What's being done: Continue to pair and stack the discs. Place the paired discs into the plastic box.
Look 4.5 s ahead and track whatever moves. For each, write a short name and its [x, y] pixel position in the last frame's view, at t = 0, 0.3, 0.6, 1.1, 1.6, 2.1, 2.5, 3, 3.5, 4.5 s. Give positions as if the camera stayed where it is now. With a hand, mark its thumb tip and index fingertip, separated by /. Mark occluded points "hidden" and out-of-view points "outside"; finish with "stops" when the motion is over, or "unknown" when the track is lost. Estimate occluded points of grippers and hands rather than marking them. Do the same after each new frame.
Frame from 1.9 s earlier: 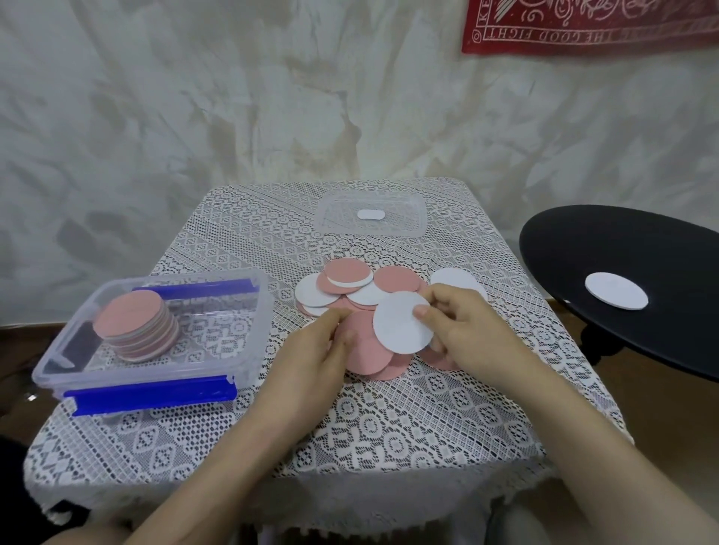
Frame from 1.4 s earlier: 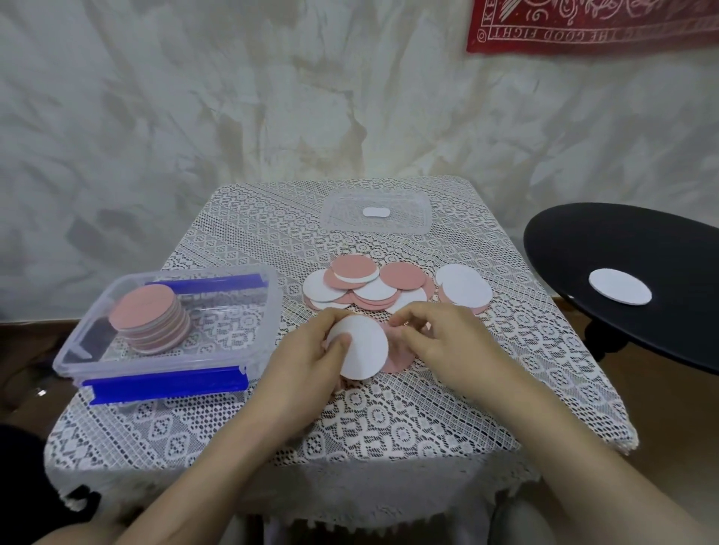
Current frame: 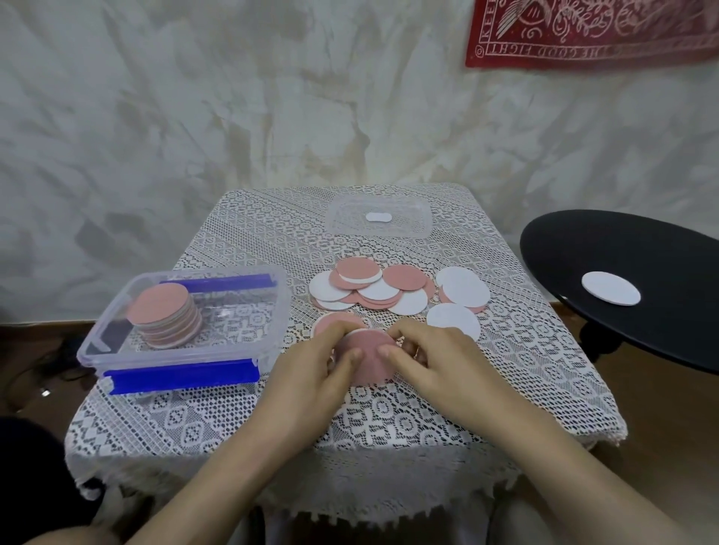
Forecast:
clear plastic box with blue latches: [189, 326] [189, 326] [189, 326] [189, 326] [189, 326] [189, 326] [189, 326] [189, 326] [213, 332] [217, 336]
pink disc: [367, 356] [368, 358] [368, 355] [311, 343] [197, 333] [159, 309] [159, 308] [257, 314] stops
left hand: [359, 348]/[370, 330] [359, 353]/[371, 340] [356, 352]/[363, 350] [301, 339]/[310, 330] [173, 332]/[181, 317] [106, 320]/[103, 290] [101, 327]/[105, 293] [99, 329]/[104, 295] [131, 328]/[126, 293] [137, 316]/[146, 337]
right hand: [379, 350]/[384, 355] [378, 356]/[385, 361] [378, 356]/[390, 365] [328, 337]/[324, 337] [214, 318]/[206, 310] [176, 292]/[168, 285] [148, 335]/[164, 304] [167, 298]/[177, 286] [276, 313]/[291, 286] [240, 337]/[277, 282]

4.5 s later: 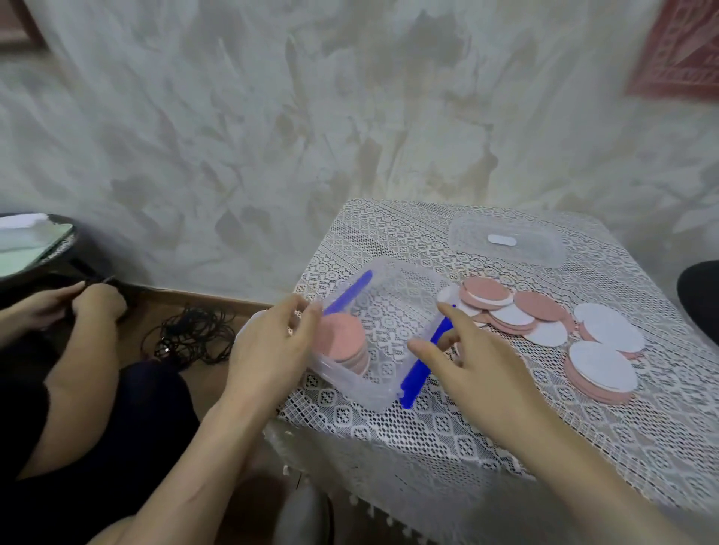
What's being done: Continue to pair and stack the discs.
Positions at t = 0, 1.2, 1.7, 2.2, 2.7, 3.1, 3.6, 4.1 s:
clear plastic box with blue latches: [376, 331] [375, 339] [365, 314] [359, 312] stops
white disc: [602, 365] [602, 365] [602, 365] [602, 365] [602, 365] [602, 365] [608, 368] [574, 365]
left hand: [313, 301]/[313, 320] [303, 300]/[301, 283] [301, 293]/[291, 267] [321, 278]/[303, 261] [521, 298]/[505, 271] [553, 346]/[537, 317] [557, 355]/[544, 335] [583, 372]/[566, 345]
right hand: [410, 337]/[433, 291] [426, 368]/[463, 306] [428, 292]/[433, 267] [435, 292]/[437, 274] [548, 312]/[550, 284] [589, 337]/[582, 321] [596, 357]/[620, 346] [576, 345]/[569, 355]

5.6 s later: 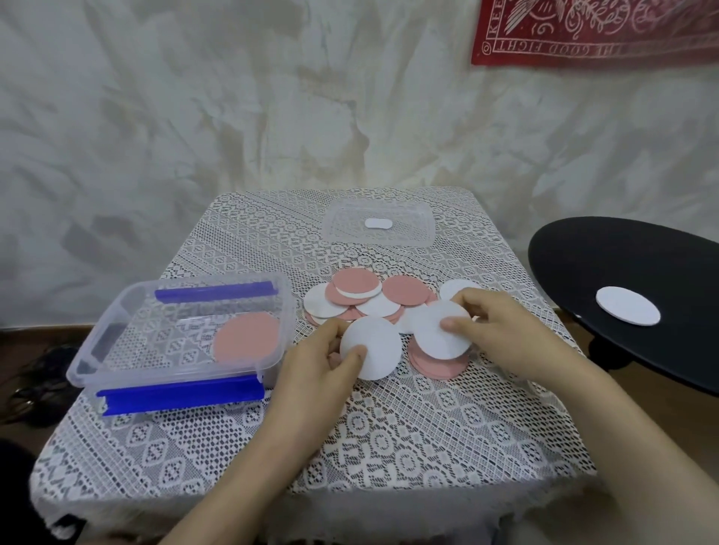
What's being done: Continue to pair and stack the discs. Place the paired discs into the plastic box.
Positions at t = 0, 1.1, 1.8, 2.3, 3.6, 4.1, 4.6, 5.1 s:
white disc: [371, 347] [377, 356] [366, 363] hidden hidden hidden hidden hidden
pink disc: [438, 360] [437, 351] [402, 355] [364, 385] [215, 355] [173, 334] [184, 348] [183, 348]
left hand: [361, 344]/[368, 332] [363, 347]/[371, 338] [358, 352]/[377, 346] [358, 388]/[373, 363] [184, 358]/[194, 333] [112, 345]/[95, 300] [107, 344]/[86, 296] [107, 345]/[85, 299]
right hand: [443, 320]/[447, 323] [435, 363]/[434, 320] [408, 346]/[402, 345] [380, 382]/[378, 382] [225, 343]/[221, 345] [167, 317]/[169, 315] [173, 319]/[166, 316] [174, 357]/[163, 343]

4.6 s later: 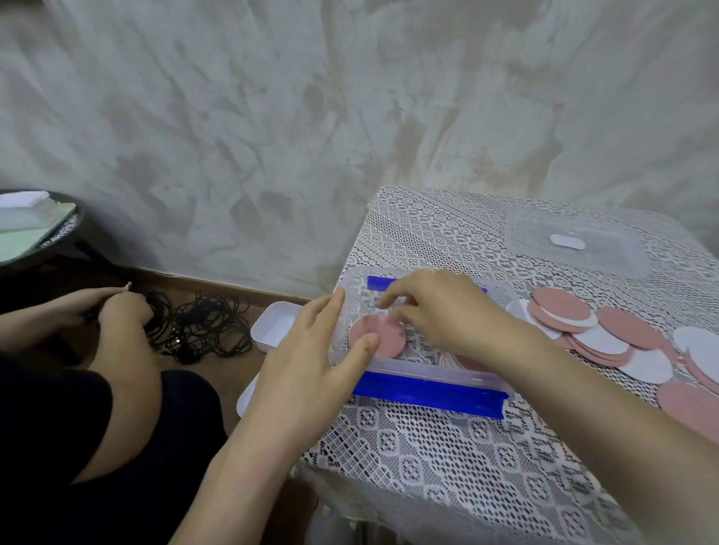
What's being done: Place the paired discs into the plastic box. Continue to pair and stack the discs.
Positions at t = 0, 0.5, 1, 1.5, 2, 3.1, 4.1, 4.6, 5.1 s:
pink disc: [377, 336] [375, 336] [374, 327] [377, 324] [364, 323] stops
pink disc: [691, 410] [691, 410] [691, 410] [691, 410] hidden [714, 416] [630, 385] [623, 387] hidden
pink disc: [629, 328] [629, 328] [629, 328] [629, 328] [629, 328] [629, 328] [652, 362] [676, 364] [622, 385]
left hand: [373, 326]/[340, 273] [371, 327]/[339, 276] [367, 326]/[338, 276] [370, 313]/[347, 279] [506, 299]/[482, 266] outside/[712, 396] [629, 360]/[624, 382] [621, 369]/[635, 374] [629, 370]/[649, 366]
right hand: [391, 308]/[379, 303] [389, 347]/[376, 329] [386, 342]/[378, 315] [389, 325]/[383, 302] [546, 321]/[552, 298] outside [650, 382]/[645, 345] [718, 355]/[709, 371] [649, 363]/[644, 376]

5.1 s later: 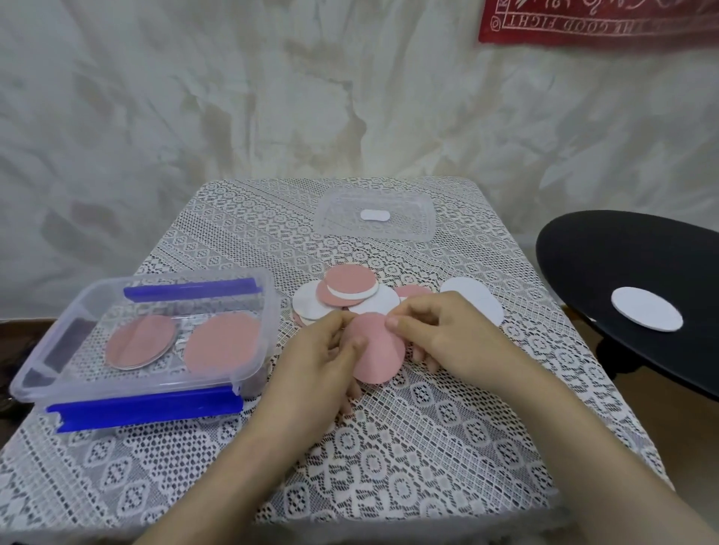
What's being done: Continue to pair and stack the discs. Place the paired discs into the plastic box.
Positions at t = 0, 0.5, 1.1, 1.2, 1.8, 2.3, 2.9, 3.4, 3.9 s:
pink disc: [373, 347] [357, 346] [360, 348] [366, 348] hidden hidden hidden hidden hidden
white disc: [376, 301] [376, 302] [423, 285] [412, 314] [396, 371] [398, 371] [375, 374] [256, 362] [117, 333]
left hand: [360, 334]/[375, 326] [344, 327]/[362, 323] [339, 325]/[363, 309] [344, 326]/[370, 309] [391, 364]/[403, 338] [393, 366]/[388, 375] [371, 366]/[375, 366] [249, 351]/[263, 334] [78, 340]/[72, 328]
right hand: [390, 321]/[389, 334] [374, 306]/[395, 302] [439, 283]/[427, 290] [430, 308]/[418, 318] [418, 362]/[415, 364] [418, 368]/[422, 379] [399, 365]/[394, 370] [302, 352]/[293, 353] [166, 314]/[159, 320]

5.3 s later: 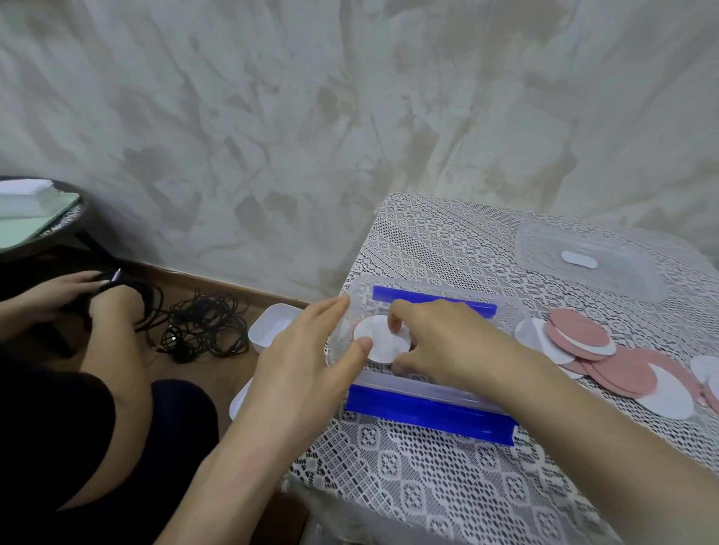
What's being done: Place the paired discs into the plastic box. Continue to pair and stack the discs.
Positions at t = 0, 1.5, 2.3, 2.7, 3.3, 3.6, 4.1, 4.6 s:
pink disc: [625, 370] [625, 370] [625, 370] [626, 370] [667, 379] [675, 433] [649, 438] [629, 426]
left hand: [367, 332]/[351, 283] [641, 355]/[614, 321] [681, 431]/[655, 402] [646, 424]/[637, 395] [649, 423]/[638, 397] [689, 439]/[658, 395] [634, 414]/[638, 438] [628, 409]/[627, 418]
right hand: [390, 365]/[392, 328] [713, 376]/[705, 354] [692, 394]/[677, 381] [642, 376]/[654, 379] [682, 380]/[692, 385] [679, 427]/outside [668, 376]/[666, 386] [644, 379]/[677, 372]

